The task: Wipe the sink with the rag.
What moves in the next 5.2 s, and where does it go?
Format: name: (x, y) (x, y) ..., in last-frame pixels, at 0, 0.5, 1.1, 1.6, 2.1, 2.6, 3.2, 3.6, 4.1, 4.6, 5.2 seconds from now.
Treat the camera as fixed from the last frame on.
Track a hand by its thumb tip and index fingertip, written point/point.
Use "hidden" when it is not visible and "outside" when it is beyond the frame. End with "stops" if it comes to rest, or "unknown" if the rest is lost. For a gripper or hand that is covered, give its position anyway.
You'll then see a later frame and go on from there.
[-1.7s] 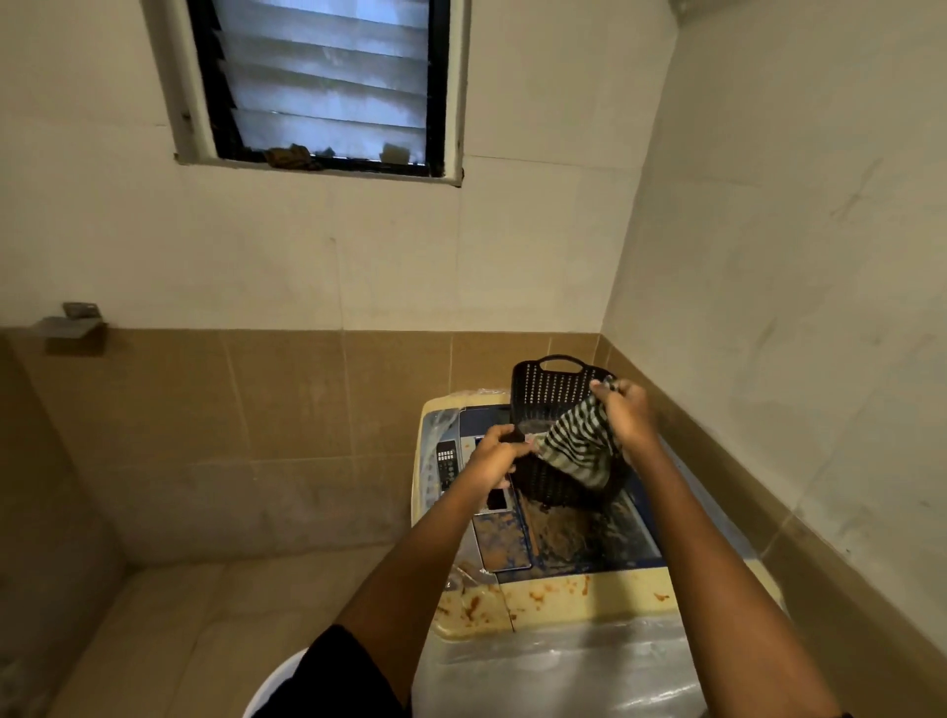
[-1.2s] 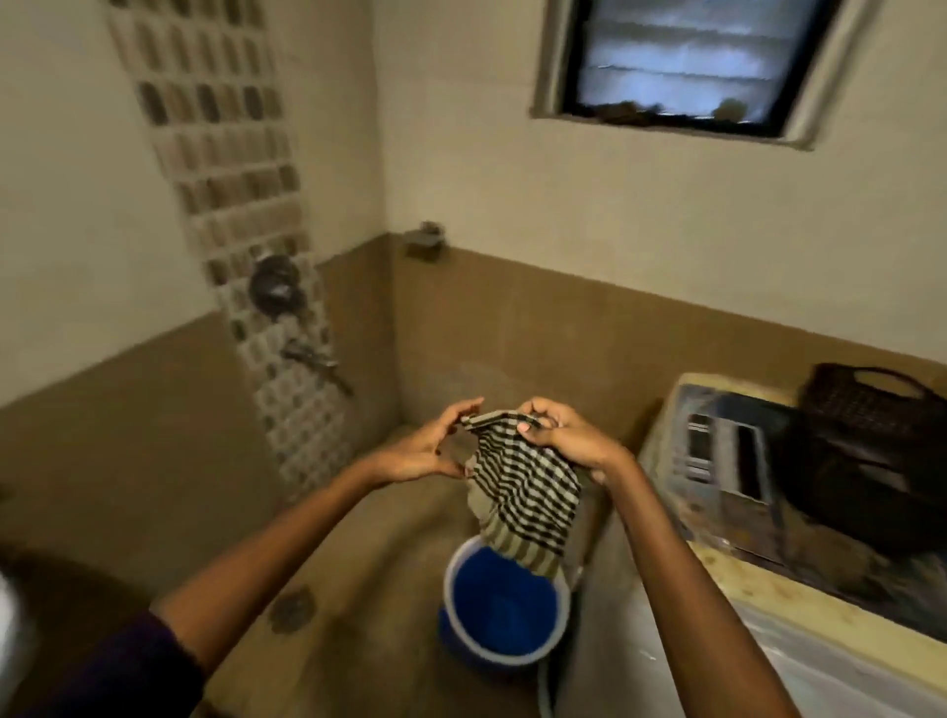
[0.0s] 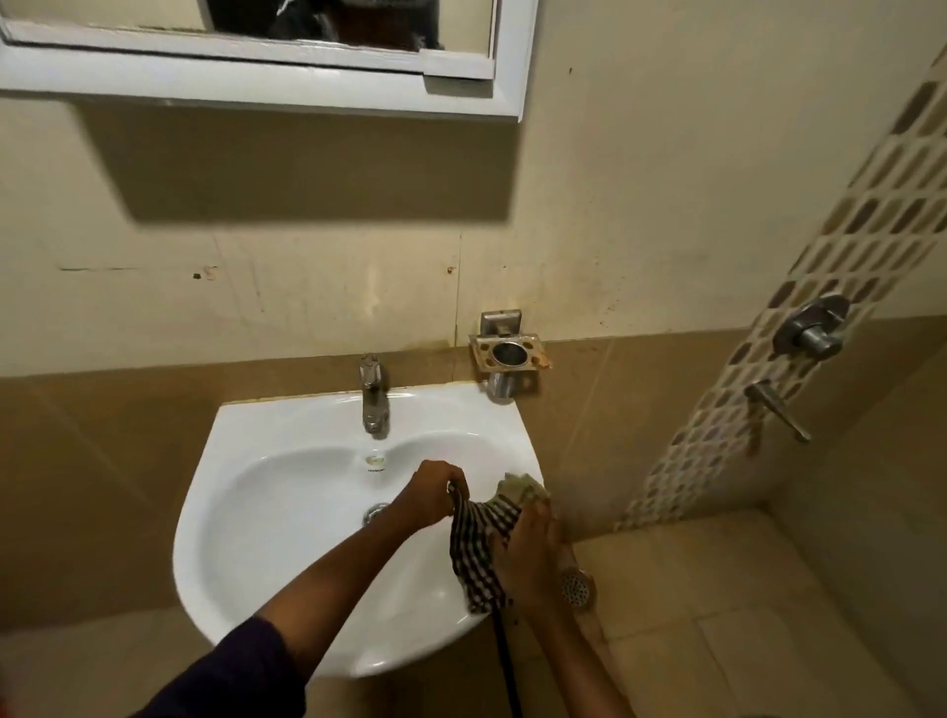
green and black checkered rag: (482, 536) (489, 435) (431, 411) (321, 427) (229, 498) (330, 644) (462, 568) (441, 514) (434, 493) (409, 496) (289, 501)
left hand: (449, 504)/(459, 501) (448, 483)/(463, 470) (322, 445)/(337, 446) (238, 458)/(253, 454) (132, 487)/(150, 477) (215, 495)/(201, 466) (208, 498)/(201, 462) (209, 500)/(207, 458) (207, 498)/(207, 459) (207, 499)/(207, 459) (213, 484)/(207, 458)
right hand: (498, 522)/(534, 491) (497, 432)/(535, 428) (390, 417)/(398, 394) (321, 420)/(333, 391) (168, 546)/(153, 507) (318, 655)/(313, 620) (459, 583)/(448, 576) (435, 535)/(421, 507) (446, 510)/(421, 496) (430, 513)/(412, 497) (282, 529)/(300, 483)

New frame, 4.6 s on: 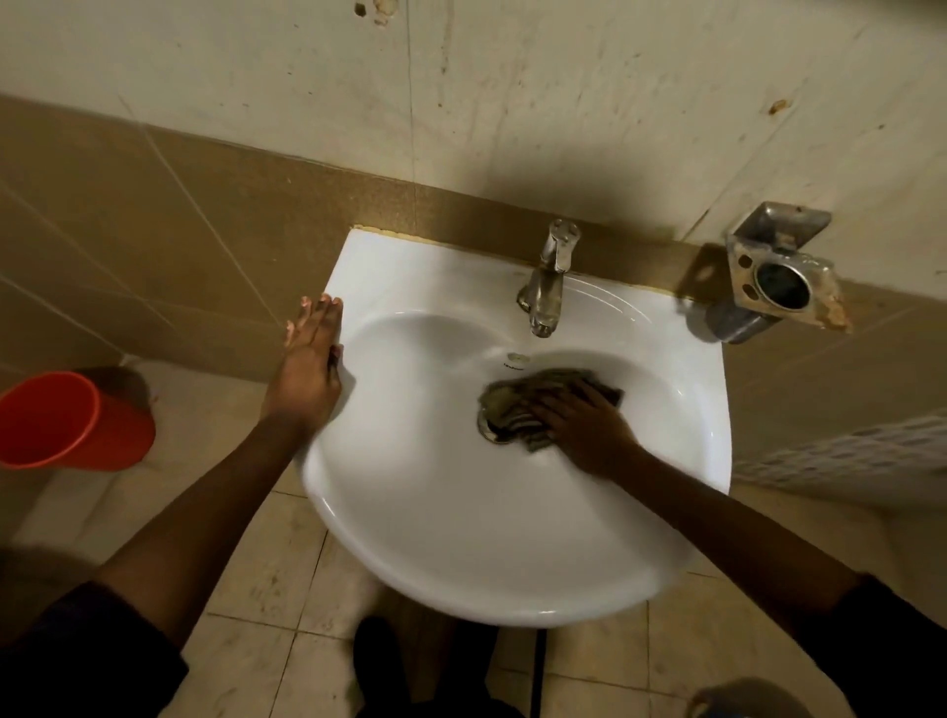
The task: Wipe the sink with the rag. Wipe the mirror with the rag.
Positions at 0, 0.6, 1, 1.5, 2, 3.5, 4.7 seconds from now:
green and black checkered rag: (539, 406) (408, 366) (445, 397) (492, 437) (571, 428) (530, 433) hidden
right hand: (560, 436)/(541, 407) (395, 395)/(422, 349) unknown

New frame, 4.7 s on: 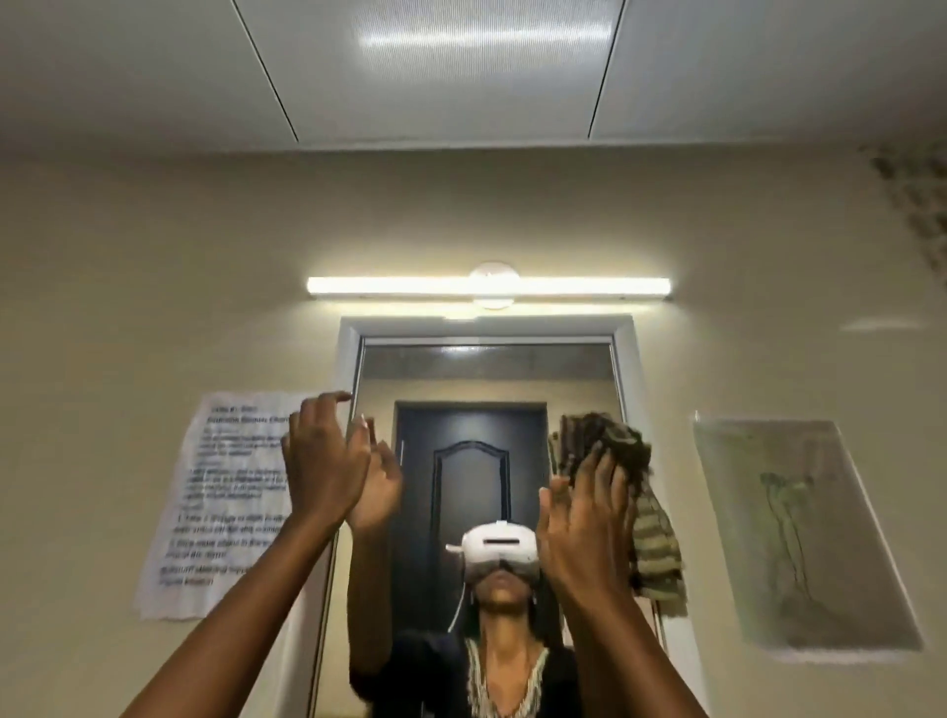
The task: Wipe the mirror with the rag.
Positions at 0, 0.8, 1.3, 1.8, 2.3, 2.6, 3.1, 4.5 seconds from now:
green and black checkered rag: (621, 496) (504, 348) (369, 429) (409, 351) (381, 671) (456, 363) outside (416, 614)
left hand: (359, 419)/(350, 398) (341, 418)/(321, 380) (274, 427)/(267, 388) (250, 403)/(288, 383) (352, 378)/(342, 348) (336, 381)/(337, 357) (356, 393)/(341, 364) (335, 388)/(337, 367)
right hand: (554, 480)/(584, 456) (442, 315)/(441, 320) (311, 461)/(295, 433) (384, 362)/(371, 329) outside/(353, 709) (435, 380)/(426, 344) outside (409, 652)/(367, 620)

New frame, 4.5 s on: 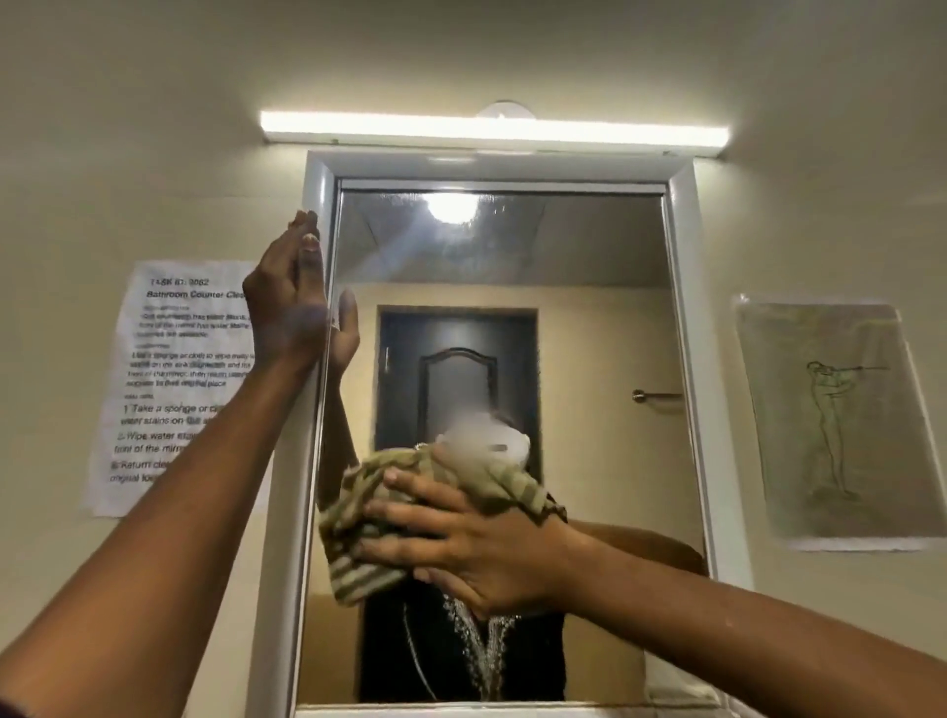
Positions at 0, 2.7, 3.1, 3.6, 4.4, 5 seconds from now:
green and black checkered rag: (422, 511) (718, 656) (470, 711) (619, 423) (346, 311) (479, 449)
left hand: (306, 237)/(306, 214) (345, 336)/(299, 293) (342, 410)/(322, 351) (353, 419)/(320, 350) (354, 416)/(275, 350) (352, 408)/(304, 345)
right hand: (416, 551)/(364, 518) outside/(727, 671) outside/(423, 691) (570, 429)/(580, 431) (332, 356)/(312, 299) (468, 505)/(446, 448)

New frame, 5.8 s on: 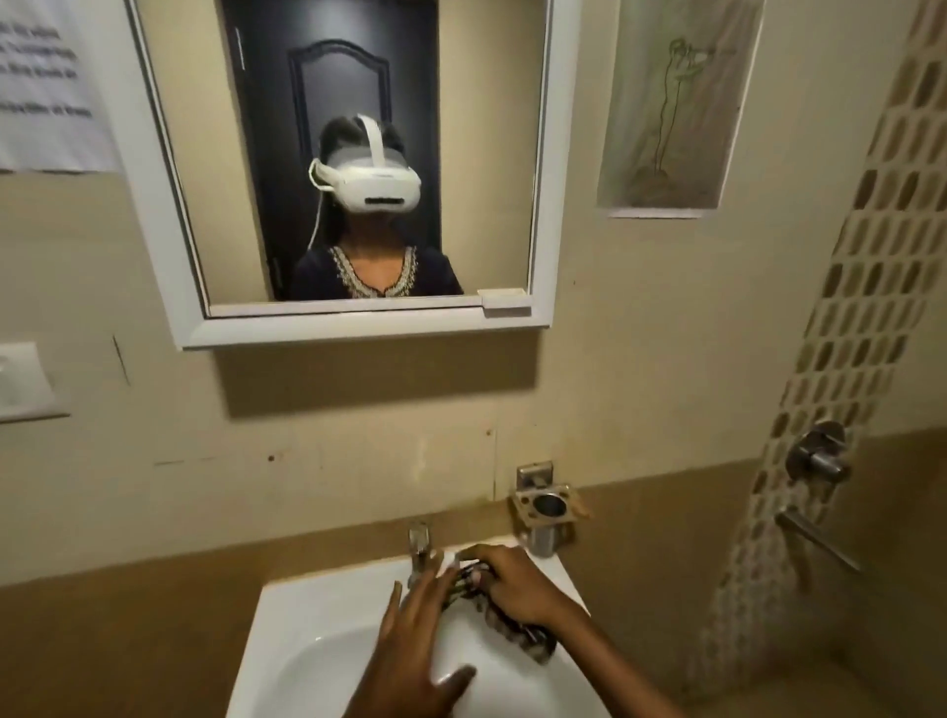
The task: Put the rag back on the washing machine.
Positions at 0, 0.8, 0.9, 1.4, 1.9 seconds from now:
green and black checkered rag: (500, 604) outside outside outside hidden
left hand: (480, 667)/(439, 555) (569, 641)/(605, 638) (630, 682)/(658, 661) outside unknown
right hand: (475, 570)/(454, 557) (616, 680)/(597, 672) (664, 710)/(638, 692) outside unknown

